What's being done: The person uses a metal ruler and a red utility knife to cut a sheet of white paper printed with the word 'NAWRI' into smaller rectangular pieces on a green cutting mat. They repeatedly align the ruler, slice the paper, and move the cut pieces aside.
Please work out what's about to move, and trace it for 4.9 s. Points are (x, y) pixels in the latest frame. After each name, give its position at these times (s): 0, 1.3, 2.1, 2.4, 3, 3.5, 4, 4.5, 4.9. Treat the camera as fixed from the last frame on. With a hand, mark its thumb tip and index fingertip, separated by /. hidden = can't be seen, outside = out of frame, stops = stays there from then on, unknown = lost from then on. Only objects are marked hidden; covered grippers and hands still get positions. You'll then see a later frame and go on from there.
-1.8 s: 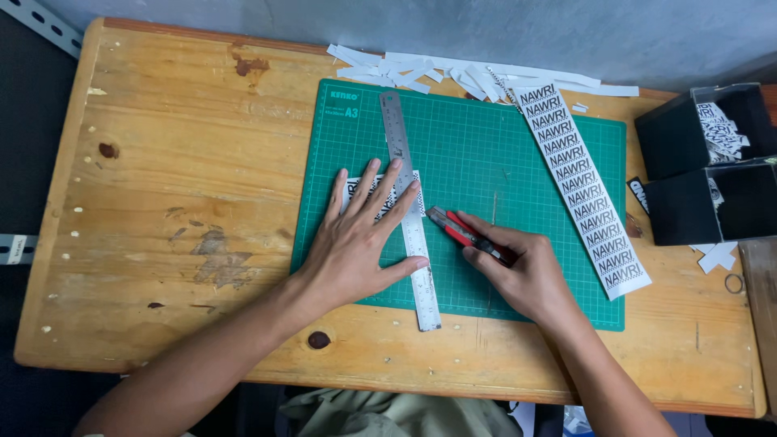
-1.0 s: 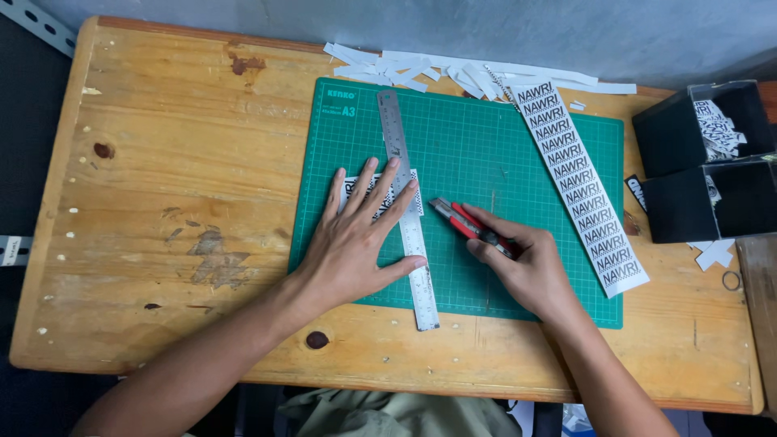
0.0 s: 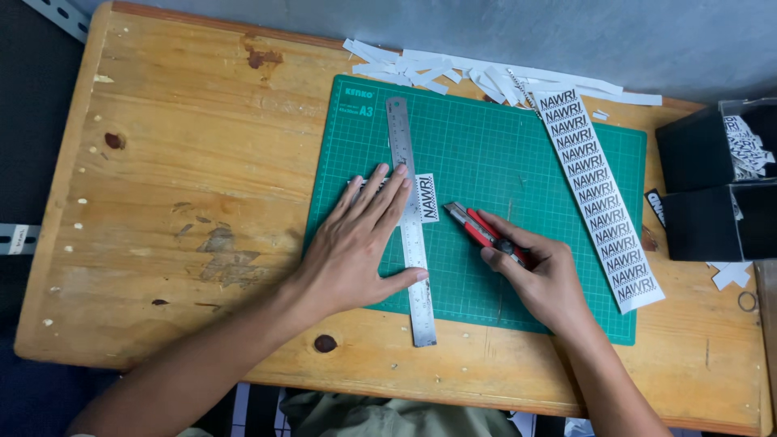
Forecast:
metal ruler: (410, 222) (411, 202) stops
left hand: (427, 275)/(411, 183) (427, 255)/(409, 164) (428, 256)/(412, 166) (432, 258)/(418, 194) (426, 254)/(417, 200) (428, 262)/(418, 199) stops

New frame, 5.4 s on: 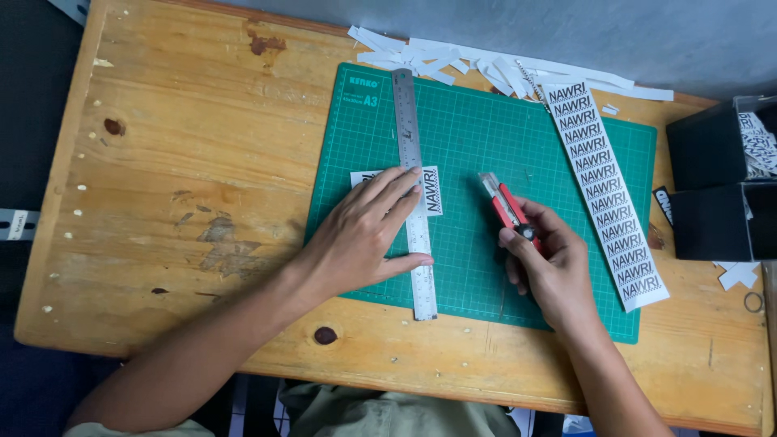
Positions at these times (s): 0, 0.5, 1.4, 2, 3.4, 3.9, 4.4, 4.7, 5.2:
red utility knife: (511, 215) (518, 210) (513, 212) (513, 212) (441, 202) (433, 211) (444, 257) (499, 269) (508, 277)
small NAWRI label: (432, 191) (432, 191) (432, 191) (432, 191) (432, 191) (432, 191) (453, 250) (448, 248) (456, 246)
left hand: (431, 259)/(419, 195) (432, 257)/(420, 196) (431, 258)/(420, 197) (431, 259)/(421, 196) (423, 259)/(417, 197) (423, 259)/(413, 200) (424, 258)/(414, 198) (426, 258)/(436, 219) (443, 283)/(461, 248)
right hand: (504, 233)/(507, 202) (505, 230)/(514, 191) (502, 232)/(512, 192) (501, 232)/(509, 193) (442, 222)/(438, 170) (448, 250)/(434, 186) (452, 297)/(444, 231) (491, 288)/(491, 243) (506, 298)/(495, 259)

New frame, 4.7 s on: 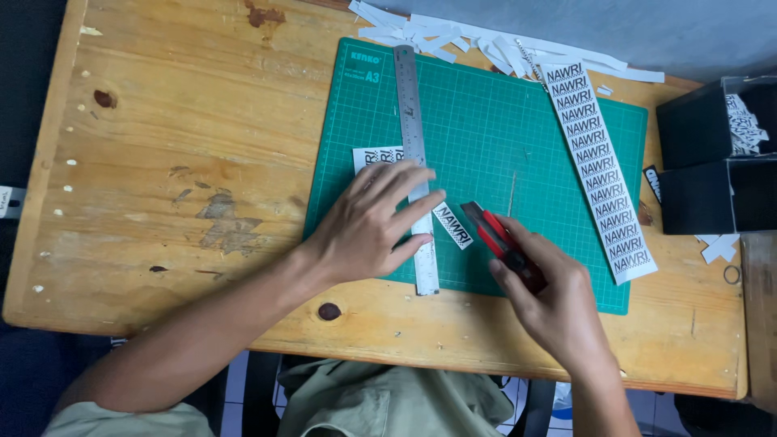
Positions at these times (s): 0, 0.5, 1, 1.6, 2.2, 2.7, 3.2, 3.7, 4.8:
metal ruler: (415, 170) (421, 172) (421, 172) (421, 172) (421, 172) (421, 172) (423, 171) (426, 152) (425, 153)
red utility knife: (503, 245) (510, 254) (644, 229) outside (673, 199) (550, 189) (501, 171) (500, 177) (500, 179)
short NAWRI printed sheet: (382, 168) (382, 168) (382, 168) (382, 168) (382, 168) (382, 168) (426, 166) stops
small NAWRI label: (453, 225) (461, 223) (629, 167) (750, 114) hidden hidden hidden hidden hidden
left hand: (431, 236)/(442, 196) (448, 259)/(466, 225) (546, 196)/(641, 170) (658, 131)/(754, 108) (458, 142)/(521, 117) (400, 171)/(413, 109) (441, 200)/(432, 133) (449, 192)/(438, 118) (443, 201)/(435, 128)
right hand: (495, 264)/(494, 221) (508, 275)/(497, 237) (624, 237)/(648, 195) (764, 195)/outside (662, 217)/(679, 165) (542, 211)/(547, 161) (493, 187)/(503, 143) (490, 196)/(501, 153) (488, 200)/(500, 155)

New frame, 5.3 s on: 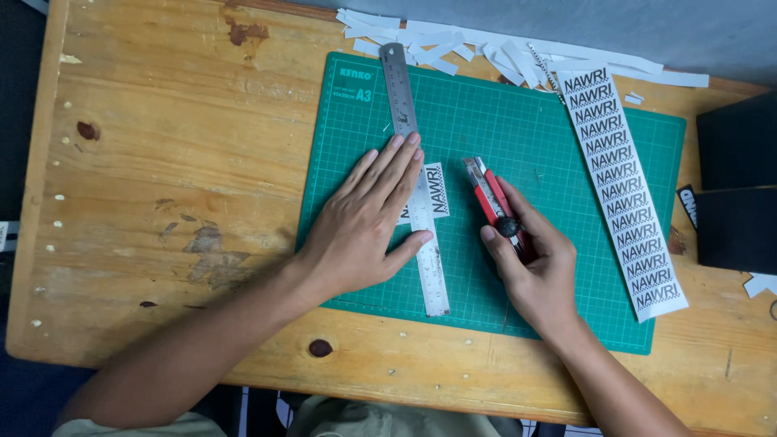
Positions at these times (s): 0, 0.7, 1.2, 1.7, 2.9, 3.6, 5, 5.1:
red utility knife: (498, 208) (497, 208) (468, 209) (448, 201) (587, 276) (557, 192) outside (747, 205)
small NAWRI label: (436, 191) (436, 191) (436, 191) (436, 191) (436, 191) (529, 148) hidden hidden
left hand: (432, 236)/(423, 156) (434, 239)/(423, 159) (437, 238)/(417, 177) (433, 238)/(418, 179) (439, 240)/(442, 186) (501, 218)/(522, 156) outside (753, 141)/outside
right hand: (483, 230)/(498, 181) (483, 229)/(498, 179) (466, 233)/(469, 182) (452, 231)/(451, 177) (579, 300)/(591, 253) (547, 213)/(557, 167) outside (747, 213)/(769, 170)

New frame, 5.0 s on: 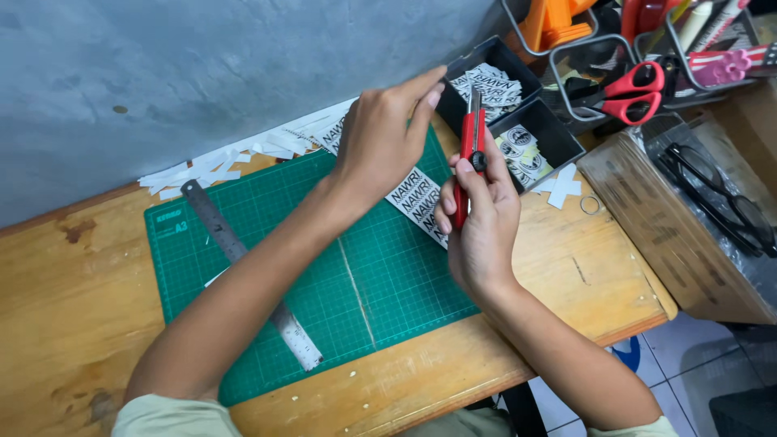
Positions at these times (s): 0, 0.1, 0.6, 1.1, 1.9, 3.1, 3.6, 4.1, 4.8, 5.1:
metal ruler: (250, 274) (250, 274) (252, 273) (258, 288) (247, 284) stops
red utility knife: (470, 155) (443, 165) (344, 234) (281, 254) (275, 260) (276, 261) (275, 260) (274, 261) (266, 282) (255, 283)
short NAWRI printed sheet: (218, 280) (218, 280) (243, 291) (245, 280) (234, 286) (226, 295) stops
left hand: (437, 95)/(446, 67) (383, 135)/(402, 111) (274, 310)/(221, 254) (283, 334)/(228, 271) (275, 317)/(215, 260) (269, 321)/(217, 264) (269, 321)/(217, 264) (268, 321)/(223, 269) (273, 321)/(227, 282) (269, 322)/(227, 284)
right hand: (462, 161)/(479, 122) (433, 174)/(448, 133) (348, 260)/(337, 217) (288, 273)/(269, 232) (278, 278)/(266, 238) (278, 280)/(267, 239) (279, 280)/(267, 239) (277, 280)/(265, 239) (280, 297)/(252, 256) (272, 296)/(237, 261)

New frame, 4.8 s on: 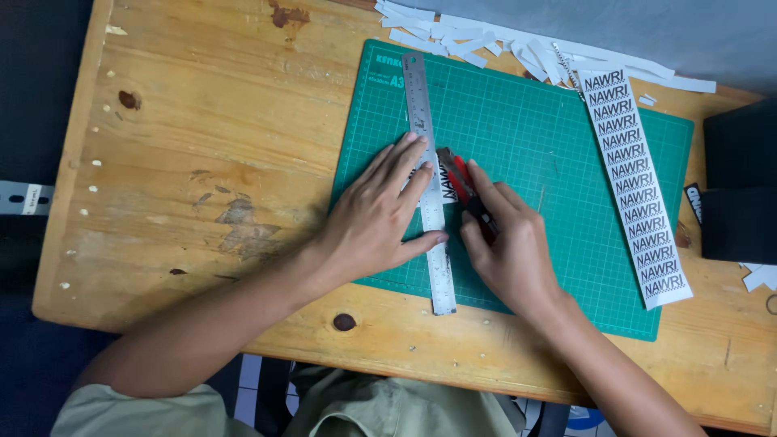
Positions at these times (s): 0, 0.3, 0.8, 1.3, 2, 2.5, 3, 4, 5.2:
metal ruler: (429, 183) (427, 183) (428, 181) (428, 185) (426, 187) (426, 185) (425, 191) (425, 191) (416, 210)
red utility knife: (466, 194) (457, 189) (463, 252) (507, 204) (496, 210) (516, 212) (659, 184) (711, 191) (513, 200)
small NAWRI label: (447, 180) (447, 180) (447, 180) (447, 180) (449, 173) (467, 165) (682, 94) hidden hidden
left hand: (449, 235)/(431, 171) (448, 234)/(430, 174) (445, 236)/(431, 169) (446, 238)/(436, 171) (447, 233)/(451, 181) (449, 228)/(471, 170) (580, 149)/(707, 106) (662, 113)/(767, 80) (434, 242)/(420, 156)
right hand: (470, 217)/(470, 161) (464, 212)/(454, 157) (475, 283)/(462, 220) (506, 223)/(501, 179) (492, 229)/(486, 189) (508, 230)/(504, 188) (632, 198)/(683, 154) (704, 200)/(737, 161) (502, 225)/(525, 170)

